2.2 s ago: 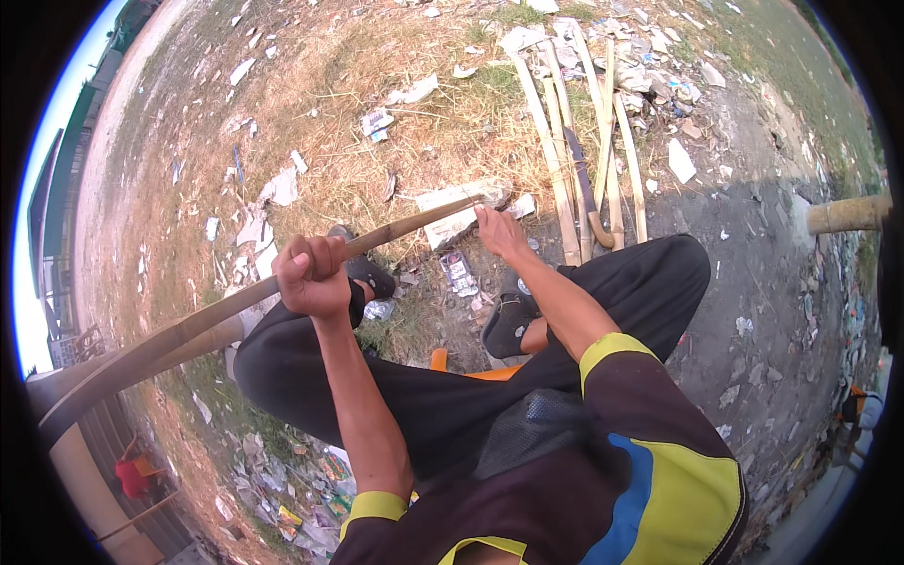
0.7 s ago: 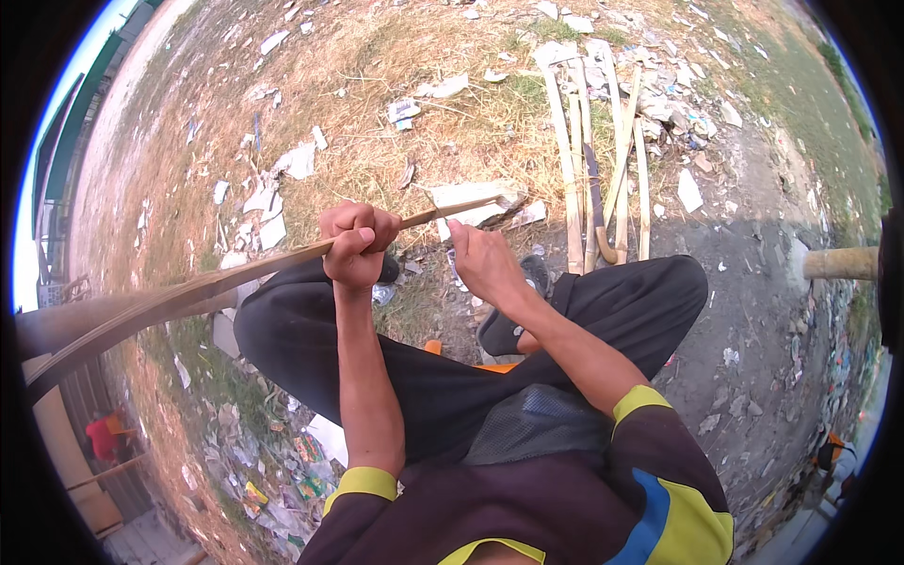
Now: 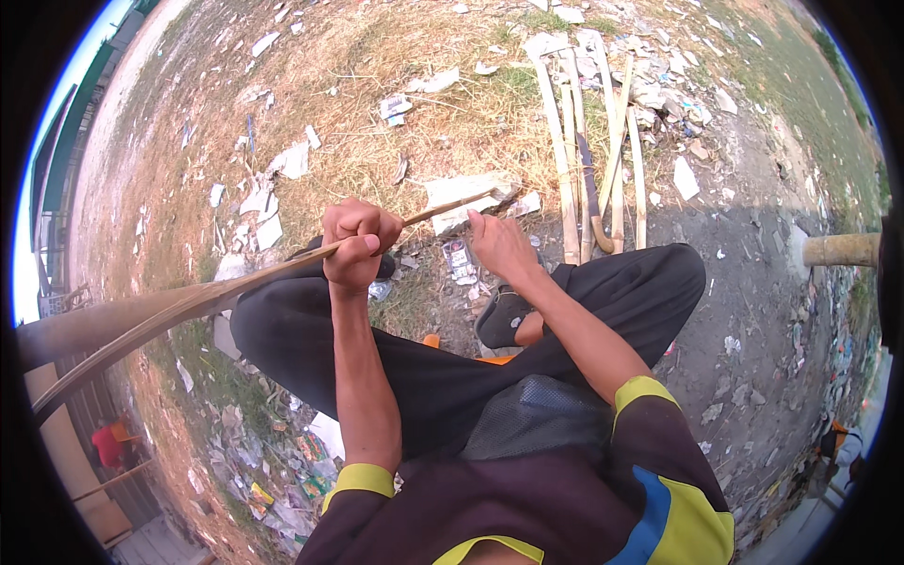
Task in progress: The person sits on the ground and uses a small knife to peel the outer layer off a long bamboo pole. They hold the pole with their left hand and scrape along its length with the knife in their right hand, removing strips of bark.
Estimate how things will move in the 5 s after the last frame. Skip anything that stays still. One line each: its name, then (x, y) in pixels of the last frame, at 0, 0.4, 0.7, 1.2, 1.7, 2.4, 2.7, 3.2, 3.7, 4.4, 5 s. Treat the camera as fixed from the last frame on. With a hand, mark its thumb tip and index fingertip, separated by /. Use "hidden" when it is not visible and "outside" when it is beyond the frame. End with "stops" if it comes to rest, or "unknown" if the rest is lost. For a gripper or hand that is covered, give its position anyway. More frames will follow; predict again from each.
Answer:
long split bamboo strip: (287, 267) (291, 268) (287, 265) (288, 263) (281, 246) (283, 244) (279, 249) (273, 244) (266, 248) (272, 249) (252, 257)
small green-handled knife: (468, 210) (439, 205) (462, 203) (463, 207) (468, 193) (495, 193) (487, 197) (493, 195) (436, 205) (513, 230) (465, 199)
left hand: (372, 243)/(352, 245) (377, 249)/(354, 246) (378, 246)/(352, 246) (364, 237)/(344, 241) (341, 221)/(329, 238) (337, 217)/(327, 238) (334, 221)/(322, 241) (327, 208)/(321, 234) (332, 212)/(328, 236) (345, 197)/(349, 233) (322, 198)/(348, 235)
right hand: (472, 212)/(481, 241) (458, 215)/(469, 241) (468, 208)/(482, 232) (472, 206)/(482, 232) (474, 195)/(484, 221) (503, 196)/(506, 214) (491, 199)/(498, 218) (497, 195)/(508, 211) (452, 212)/(461, 233) (508, 236)/(520, 234) (464, 221)/(473, 213)

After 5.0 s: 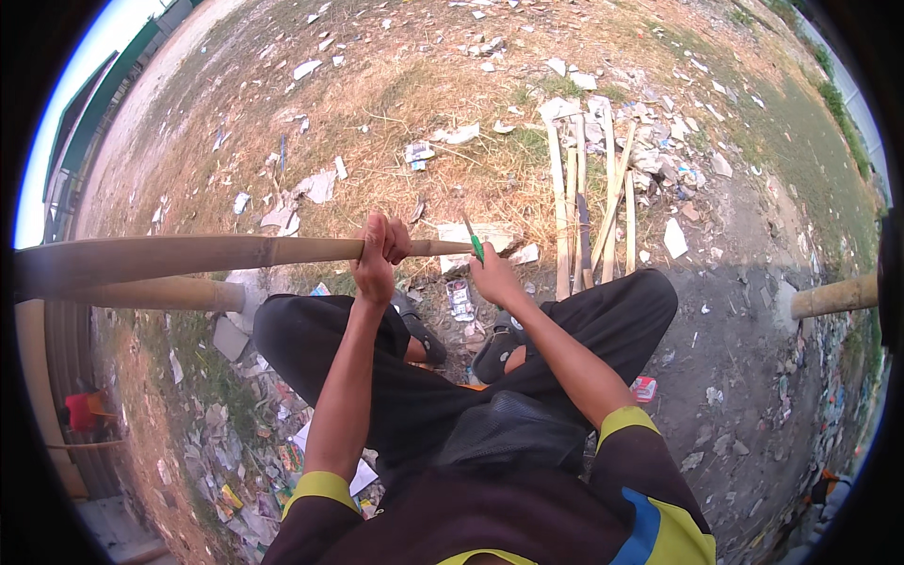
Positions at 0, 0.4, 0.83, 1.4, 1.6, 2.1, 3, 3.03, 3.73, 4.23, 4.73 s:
long split bamboo strip: (297, 250) (320, 284) (333, 317) (313, 307) (313, 314) (322, 336) (327, 274) (329, 275) (331, 291) (316, 280) (320, 280)
small green-handled knife: (473, 240) (459, 265) (454, 263) (451, 263) (444, 272) (452, 268) (452, 254) (460, 255) (461, 261) (465, 255) (467, 257)
left hand: (364, 215)/(379, 249) (368, 235)/(394, 245) (399, 247)/(418, 264) (393, 257)/(402, 260) (399, 267)/(404, 264) (397, 271)/(404, 264) (415, 239)/(424, 236) (416, 239)/(426, 235) (400, 252)/(415, 252) stops
right hand: (470, 259)/(478, 253) (462, 282)/(468, 272) (459, 281)/(464, 277) (455, 278)/(467, 279) (447, 287)/(459, 285) (455, 285)/(466, 283) (458, 274)/(470, 274) (461, 274)/(473, 276) (465, 276)/(476, 277) stops

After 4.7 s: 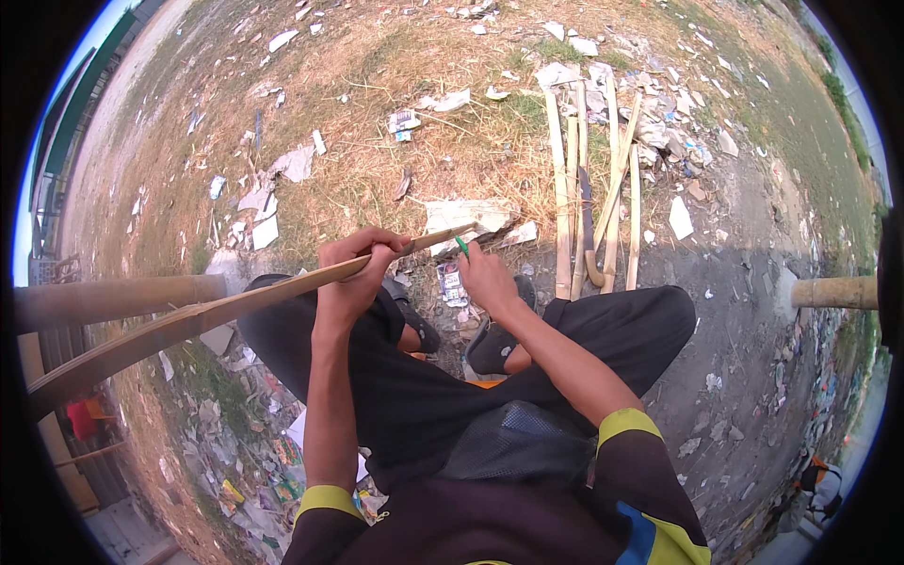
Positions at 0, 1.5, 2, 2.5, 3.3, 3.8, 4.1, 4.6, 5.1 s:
long split bamboo strip: (290, 288) (296, 268) (305, 256) (306, 256) (286, 261) (275, 260) (284, 275) (289, 270) (286, 262)
small green-handled knife: (459, 242) (465, 238) (466, 236) (464, 231) (454, 227) (478, 222) (477, 234) (476, 235) (481, 229)
left hand: (384, 241)/(399, 241) (366, 232)/(377, 234) (378, 227)/(389, 232) (371, 225)/(384, 229) (364, 236)/(380, 239) (382, 238)/(397, 240) (385, 243)/(404, 245) (376, 236)/(393, 241) (373, 234)/(389, 238)
right hand: (460, 257)/(471, 258) (466, 250)/(476, 255) (467, 251)/(476, 254) (471, 245)/(477, 250) (458, 242)/(467, 242) (481, 237)/(488, 240) (477, 245)/(484, 252) (477, 242)/(484, 249) (482, 236)/(489, 242)

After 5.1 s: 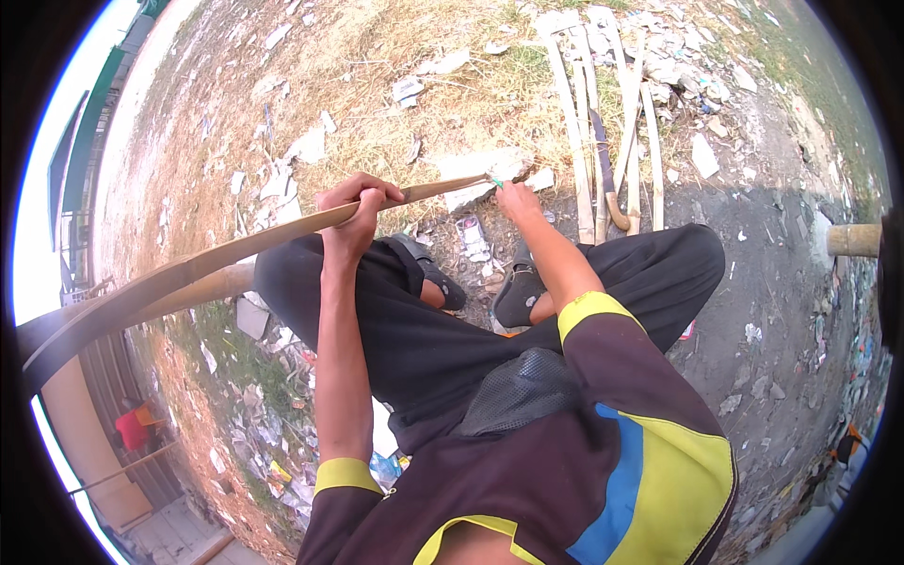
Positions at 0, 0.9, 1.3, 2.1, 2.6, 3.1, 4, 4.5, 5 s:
small green-handled knife: (497, 182) (460, 192) (440, 201) (464, 195) (467, 195) (461, 190) (479, 183) (483, 189) (501, 195)
left hand: (370, 192)/(388, 194) (376, 195)/(394, 197) (371, 192)/(389, 200) (375, 185)/(386, 193) (370, 185)/(381, 196) (372, 185)/(382, 195) (360, 184)/(374, 194) (357, 182)/(371, 195) (355, 185)/(367, 197)
right hand: (499, 189)/(508, 194) (466, 204)/(476, 208) (446, 216)/(459, 215) (467, 207)/(478, 209) (469, 205)/(482, 206) (469, 201)/(481, 204) (480, 192)/(490, 195) (484, 200)/(492, 204) (503, 203)/(512, 204)

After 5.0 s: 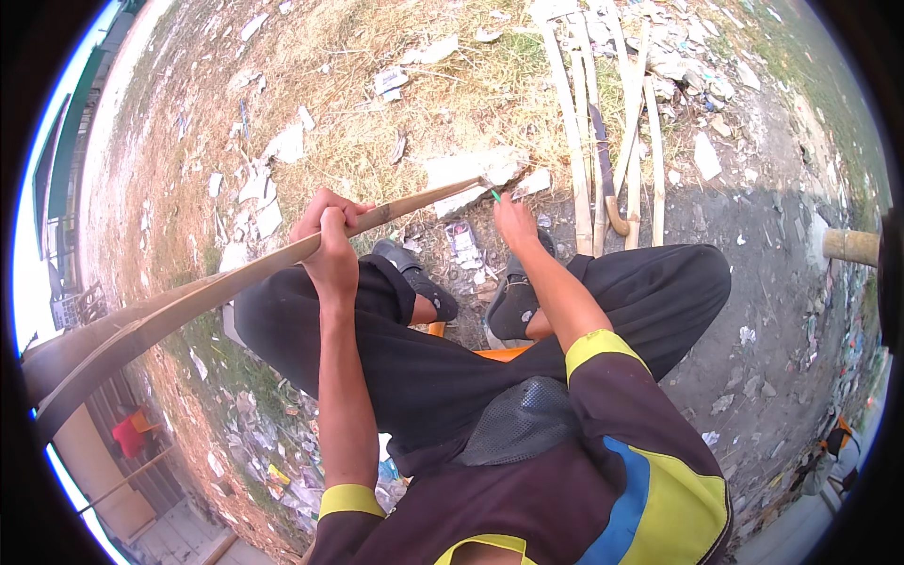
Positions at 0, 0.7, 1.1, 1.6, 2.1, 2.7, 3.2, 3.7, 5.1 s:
long split bamboo strip: (280, 258) (263, 255) (259, 259) (267, 268) (255, 271) (256, 259) (254, 260) (267, 261) (269, 263)
small green-handled knife: (494, 194) (489, 190) (451, 182) (428, 215) (438, 207) (457, 194) (458, 194) (496, 204) (490, 205)
left hand: (334, 208)/(349, 222) (312, 210)/(332, 217) (322, 208)/(340, 214) (343, 209)/(357, 214) (356, 215)/(370, 216) (351, 202)/(365, 208) (350, 204)/(364, 205) (360, 206)/(373, 217) (349, 206)/(371, 212)
right hand: (497, 202)/(507, 203) (497, 205)/(502, 205) (454, 197)/(460, 196) (432, 226)/(447, 230) (442, 219)/(456, 227) (458, 204)/(471, 212) (462, 211)/(475, 214) (497, 208)/(507, 223) (496, 196)/(508, 221)

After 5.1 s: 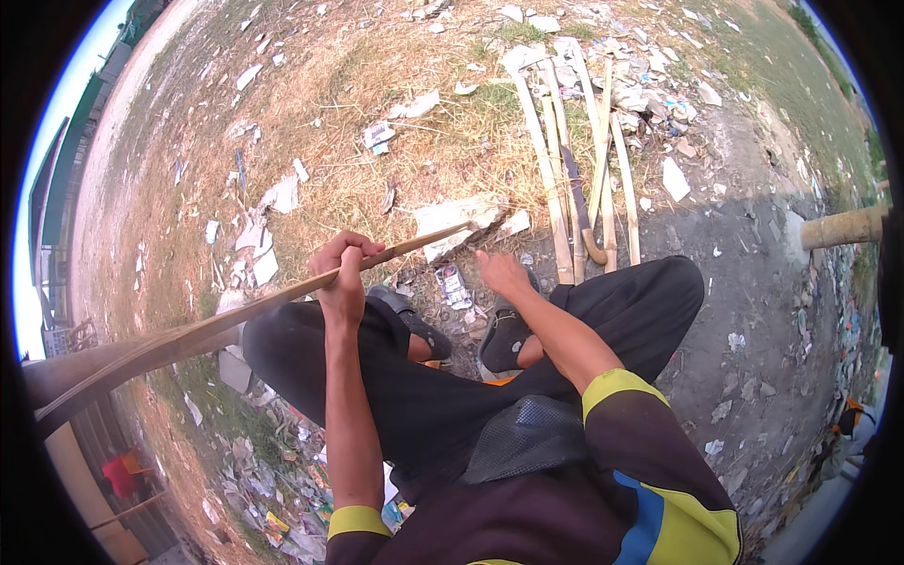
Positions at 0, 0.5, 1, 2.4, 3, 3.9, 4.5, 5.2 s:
long split bamboo strip: (280, 298) (277, 296) (269, 298) (268, 295) (268, 304) (277, 295) (276, 307) (276, 317)
small green-handled knife: (475, 250) (464, 235) (441, 231) (462, 226) (473, 227) (465, 221) (404, 251) (447, 241)
left hand: (352, 248)/(370, 255) (343, 249)/(361, 254) (335, 250)/(354, 252) (342, 250)/(362, 253) (339, 258)/(360, 261) (336, 251)/(358, 249) (349, 249)/(364, 243) (371, 253)/(381, 256)
right hand: (480, 241)/(492, 265) (465, 233)/(473, 263) (446, 234)/(456, 263) (467, 227)/(471, 254) (475, 228)/(483, 250) (464, 217)/(479, 243) (416, 254)/(435, 279) (451, 243)/(464, 273)

